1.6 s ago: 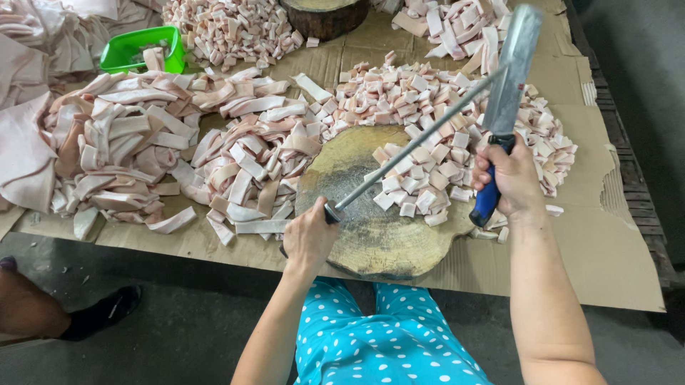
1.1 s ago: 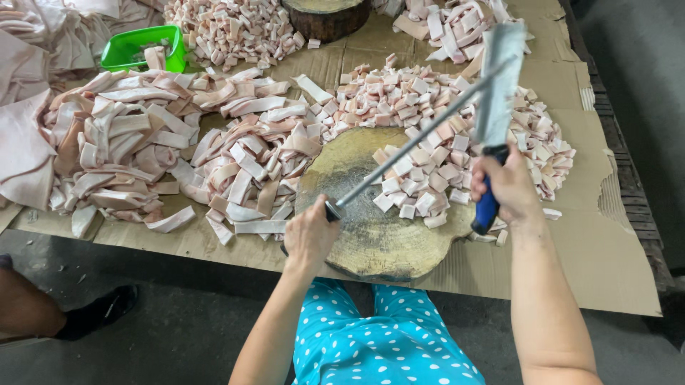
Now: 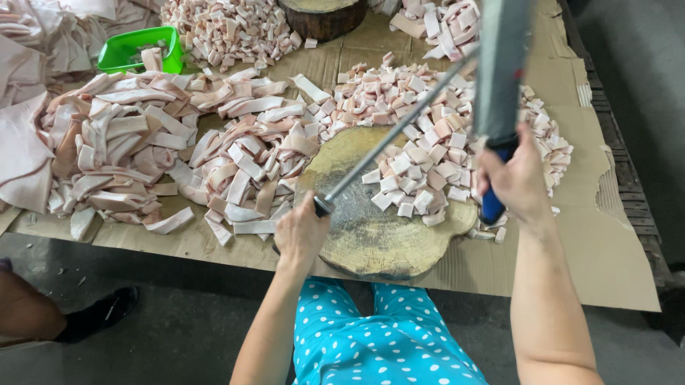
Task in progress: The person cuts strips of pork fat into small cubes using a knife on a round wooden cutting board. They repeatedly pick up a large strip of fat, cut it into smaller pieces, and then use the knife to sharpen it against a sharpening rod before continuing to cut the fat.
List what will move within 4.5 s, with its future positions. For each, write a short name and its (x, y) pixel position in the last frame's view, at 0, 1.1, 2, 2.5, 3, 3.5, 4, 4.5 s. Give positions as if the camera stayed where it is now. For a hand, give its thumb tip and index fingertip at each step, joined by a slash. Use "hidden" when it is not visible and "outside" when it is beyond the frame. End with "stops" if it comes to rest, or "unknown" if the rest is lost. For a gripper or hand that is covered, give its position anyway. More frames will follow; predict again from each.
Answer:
knife with blue and black handle: (500, 102) (479, 95) (435, 149) (446, 157) (463, 146) (414, 206) (340, 187) (362, 199)
steel sharpening rod with black handle: (383, 144) (387, 154) (409, 153) (383, 151) (387, 159) (285, 180) (296, 196) (319, 141)
left hand: (325, 206)/(313, 202) (335, 208)/(324, 207) (336, 211)/(326, 202) (329, 208)/(317, 203) (330, 216)/(322, 209) (279, 234)/(264, 235) (294, 231)/(277, 235) (291, 176)/(295, 173)
right hand: (472, 162)/(479, 144) (463, 155)/(472, 143) (448, 190)/(450, 160) (447, 195)/(448, 170) (454, 182)/(459, 168) (420, 231)/(424, 217) (345, 211)/(352, 197) (377, 230)/(382, 218)

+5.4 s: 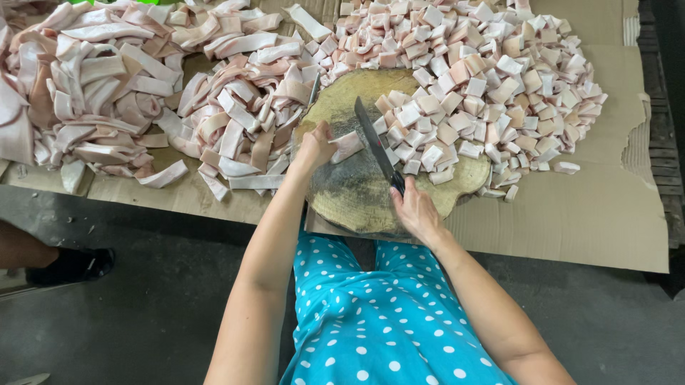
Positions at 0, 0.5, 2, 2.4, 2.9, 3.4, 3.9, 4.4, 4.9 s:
knife with blue and black handle: (382, 156) (368, 171) (361, 155) (381, 189) (382, 165) (350, 153) (361, 161) (355, 157) (331, 124)
short strip of pork fat: (342, 148) (338, 140) (340, 151) (340, 152) (326, 148) (326, 160) (335, 139) stops
left hand: (338, 146)/(327, 134) (332, 139)/(334, 129) (331, 149)/(326, 139) (326, 149)/(327, 143) (314, 144)/(324, 133) (317, 155)/(324, 149) (326, 134)/(327, 127) stops
right hand: (392, 188)/(405, 184) (385, 209)/(398, 196) (381, 190)/(392, 181) (405, 230)/(415, 221) (399, 205)/(409, 197) (372, 184)/(382, 172) (379, 196)/(391, 188) (377, 194)/(387, 186) (354, 161)/(363, 150)

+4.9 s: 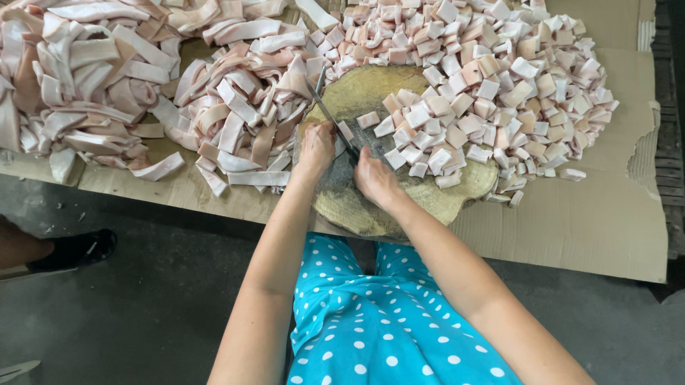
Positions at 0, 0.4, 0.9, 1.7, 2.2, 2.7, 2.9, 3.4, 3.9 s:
knife with blue and black handle: (336, 126) (346, 125) (352, 163) (326, 124) (368, 126) (359, 130) (362, 128) (359, 130) (367, 130)
long white strip of pork fat: hidden hidden hidden hidden hidden (296, 79) (300, 77) (274, 88) (327, 149)
left hand: (328, 135)/(331, 130) (330, 145)/(324, 133) (330, 141)/(323, 136) (332, 149)/(330, 138) (327, 136)/(331, 123) (291, 99)/(300, 83) (302, 97)/(309, 88) (261, 96)/(258, 89) (308, 144)/(294, 133)
right hand: (359, 166)/(368, 154) (362, 162)/(374, 153) (372, 201)/(383, 191) (352, 163)/(361, 149) (371, 158)/(381, 156) (369, 167)/(383, 161) (372, 164)/(386, 160) (370, 163)/(384, 158) (375, 162)/(391, 156)

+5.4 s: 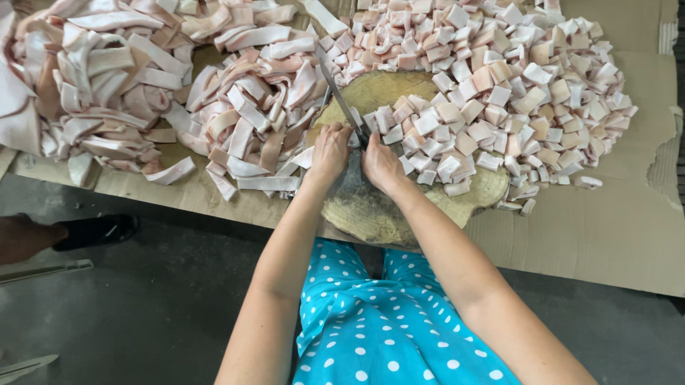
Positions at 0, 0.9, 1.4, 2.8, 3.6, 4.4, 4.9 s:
knife with blue and black handle: (346, 108) (353, 154) (345, 139) (347, 148) (366, 127) (348, 141) (335, 111)
long white strip of pork fat: (319, 151) (325, 142) (325, 144) (328, 136) (322, 144) (334, 135) (335, 135)
left hand: (347, 144)/(351, 130) (340, 150)/(331, 127) (332, 148)/(335, 132) (329, 146)/(328, 129) (321, 163)/(309, 134) (336, 146)/(332, 129) (338, 149)/(334, 124)
right hand: (363, 148)/(376, 139) (374, 193)/(386, 185) (367, 178)/(377, 164) (372, 183)/(379, 174) (380, 164)/(393, 155) (375, 181)/(382, 165) (361, 150)/(368, 139)

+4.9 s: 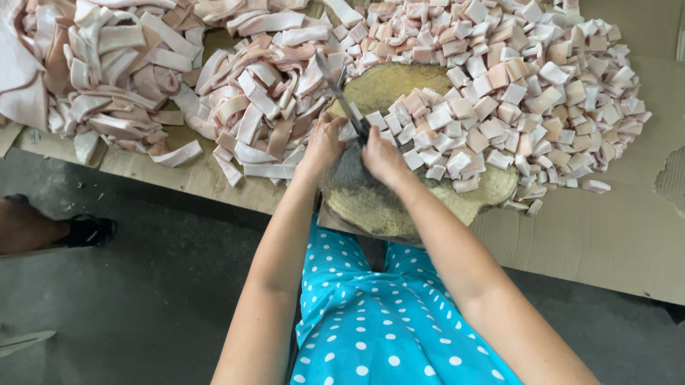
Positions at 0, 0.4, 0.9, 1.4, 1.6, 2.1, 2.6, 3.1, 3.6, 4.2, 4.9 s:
knife with blue and black handle: (347, 107) (354, 141) (352, 145) (338, 118) (335, 111) (417, 110) (399, 120) (400, 120) (388, 128) (386, 127) (387, 133)
long white strip of pork fat: (346, 130) (337, 132) (340, 134) (338, 129) (340, 131) (375, 117) hidden hidden hidden hidden hidden
wide pale pink strip of pork fat: (310, 76) (310, 76) (310, 76) (310, 76) (310, 76) (310, 76) (310, 76) (310, 76) (311, 68) (333, 70) (326, 132)
left hand: (348, 145)/(345, 119) (339, 145)/(330, 128) (338, 143)/(336, 127) (341, 143)/(337, 123) (343, 144)/(335, 123) (380, 140)/(367, 104) (358, 118)/(362, 99) (284, 97)/(283, 90) (294, 83)/(296, 85) (309, 85)/(317, 73) (344, 133)/(342, 112)
right hand: (371, 147)/(378, 136) (374, 179)/(387, 170) (375, 188)/(387, 168) (363, 153)/(371, 142) (361, 152)/(368, 141) (420, 142)/(433, 140) (404, 156)/(419, 153) (403, 155)/(418, 150) (396, 166)/(410, 161) (392, 164)/(408, 157) (394, 176)/(412, 170)

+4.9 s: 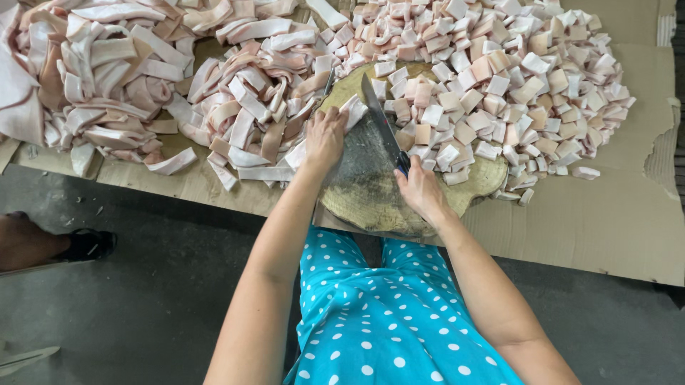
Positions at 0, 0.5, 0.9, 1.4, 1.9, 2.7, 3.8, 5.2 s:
knife with blue and black handle: (386, 130) (387, 134) (385, 150) (365, 111) (379, 132) (377, 155) (377, 141) (341, 109)
wide pale pink strip of pork fat: (326, 132) (330, 137) (324, 140) (323, 142) (322, 142) (317, 144) (325, 142) (320, 138)
left hand: (344, 133)/(342, 112) (359, 134)/(359, 113) (360, 121)/(360, 118) (362, 124)/(363, 118) (361, 126)/(359, 115) (347, 126)/(348, 128) (351, 150)/(340, 114) (341, 134)/(341, 122)
right hand: (395, 172)/(412, 165) (397, 176)/(412, 168) (402, 192)/(415, 185) (393, 160)/(396, 145) (396, 171)/(407, 156) (395, 198)/(407, 185) (389, 177)/(402, 165) (372, 152)/(375, 136)

